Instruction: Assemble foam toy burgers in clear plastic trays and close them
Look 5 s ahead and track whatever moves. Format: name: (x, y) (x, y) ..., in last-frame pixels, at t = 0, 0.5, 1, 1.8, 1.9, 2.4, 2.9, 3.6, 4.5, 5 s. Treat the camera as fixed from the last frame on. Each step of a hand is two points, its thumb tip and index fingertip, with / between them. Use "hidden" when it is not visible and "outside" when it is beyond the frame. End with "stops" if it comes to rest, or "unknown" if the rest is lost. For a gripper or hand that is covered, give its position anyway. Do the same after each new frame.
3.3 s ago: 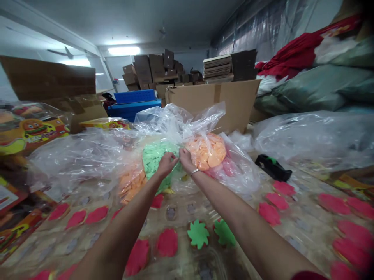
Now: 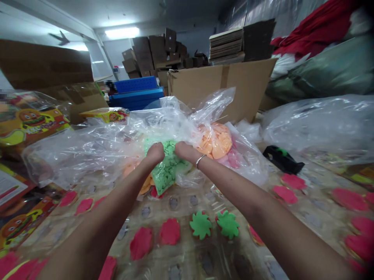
large bunch of green foam lettuce: hidden (169, 148) (171, 152) (180, 245) (181, 262) outside outside outside outside outside
green foam lettuce leaf: hidden hidden hidden hidden hidden hidden (170, 251) (174, 231) stops
left hand: (164, 152)/(164, 150) (170, 151)/(164, 149) (170, 162)/(171, 153) (178, 242)/(184, 223) (179, 263)/(185, 241) outside outside outside outside outside
right hand: (172, 152)/(174, 150) (171, 161)/(172, 154) (175, 163)/(173, 157) (202, 233)/(196, 221) (208, 252)/(200, 238) outside (171, 257)/(168, 252) unknown

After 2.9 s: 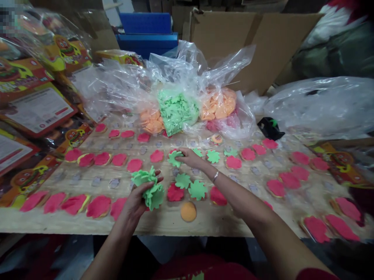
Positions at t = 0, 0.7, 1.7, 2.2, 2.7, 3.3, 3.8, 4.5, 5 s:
large bunch of green foam lettuce: (148, 187) (141, 185) (145, 190) (140, 184) (122, 184) (106, 185) (101, 212) (125, 197) (111, 197)
green foam lettuce leaf: (183, 181) hidden hidden (174, 195) stops
green foam lettuce leaf: hidden hidden hidden hidden (146, 179) (148, 179) (145, 204) (153, 201) (153, 201)
left hand: (156, 184)/(157, 173) (142, 179)/(144, 171) (143, 181)/(149, 176) (139, 179)/(138, 175) (126, 178)/(125, 175) (101, 180)/(113, 172) (96, 205)/(109, 194) (126, 193)/(128, 185) unknown

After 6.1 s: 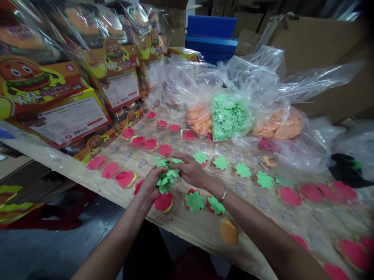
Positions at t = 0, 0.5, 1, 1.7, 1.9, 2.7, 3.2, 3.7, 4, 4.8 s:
large bunch of green foam lettuce: (167, 175) (157, 178) (160, 175) (162, 174) (160, 181) (137, 206) (139, 214) (128, 214) (122, 216) (146, 192)
green foam lettuce leaf: hidden hidden hidden hidden (172, 163) (164, 200) stops
left hand: (169, 171)/(168, 164) (161, 172)/(161, 164) (166, 167)/(164, 161) (168, 168)/(163, 164) (165, 172)/(160, 169) (142, 202)/(138, 182) (144, 196)/(147, 195) (135, 206)/(132, 198) (127, 199)/(124, 192) (148, 176)/(150, 178)
right hand: (179, 172)/(170, 168) (189, 132)/(186, 132) (186, 135)/(187, 129) (170, 166)/(172, 164) (166, 168)/(169, 162) (157, 202)/(153, 191) (156, 203)/(148, 203) (144, 193)/(142, 191) (143, 191)/(143, 187) (152, 179)/(155, 175)

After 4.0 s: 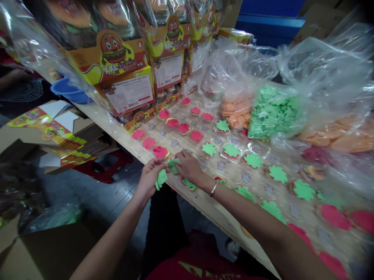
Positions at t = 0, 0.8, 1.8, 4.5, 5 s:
large bunch of green foam lettuce: (161, 178) (182, 164) (182, 144) hidden hidden
left hand: (166, 166)/(162, 160) (186, 151)/(186, 154) (179, 130)/(181, 128) unknown
right hand: (176, 164)/(176, 161) (191, 154)/(191, 153) (193, 135)/(192, 134) unknown

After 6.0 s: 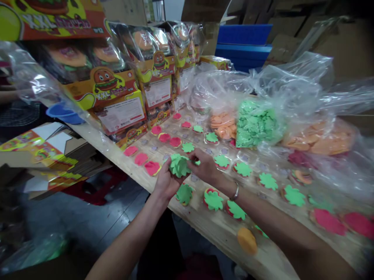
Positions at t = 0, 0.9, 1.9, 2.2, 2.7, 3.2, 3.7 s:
small stack of green foam lettuce: (179, 165) (122, 180) (124, 169) (106, 174) (114, 168) (121, 161) (124, 163)
green foam lettuce leaf: hidden hidden (148, 170) (145, 166) (137, 161) (141, 160) (141, 160)
green foam lettuce leaf: hidden hidden hidden hidden hidden (153, 156) (172, 142)
left hand: (172, 160)/(178, 159) (118, 176)/(124, 171) (144, 171)/(138, 164) (123, 171)/(121, 168) (120, 172)/(125, 165) (130, 163)/(131, 162) (127, 163)/(127, 161)
right hand: (189, 162)/(190, 161) (151, 167)/(149, 162) (148, 175)/(150, 168) (145, 163)/(144, 159) (137, 158)/(134, 156) (155, 153)/(156, 149) (174, 140)/(171, 137)

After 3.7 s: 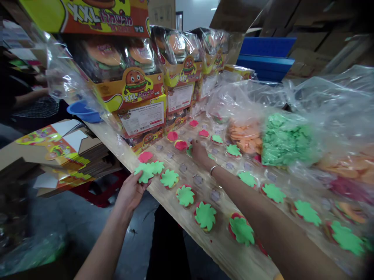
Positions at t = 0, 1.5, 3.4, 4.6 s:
small stack of green foam lettuce: (144, 172) (154, 153) (159, 153) (159, 153)
small bunch of green foam lettuce: hidden (282, 137) (218, 161) (223, 162)
green foam lettuce leaf: hidden hidden (200, 152) (192, 143)
left hand: (146, 172)/(145, 169) (152, 155)/(152, 141) (198, 145)/(193, 142) (211, 154)/(204, 154)
right hand: (194, 149)/(190, 145) (276, 140)/(285, 136) (213, 155)/(214, 160) (220, 161)/(219, 159)

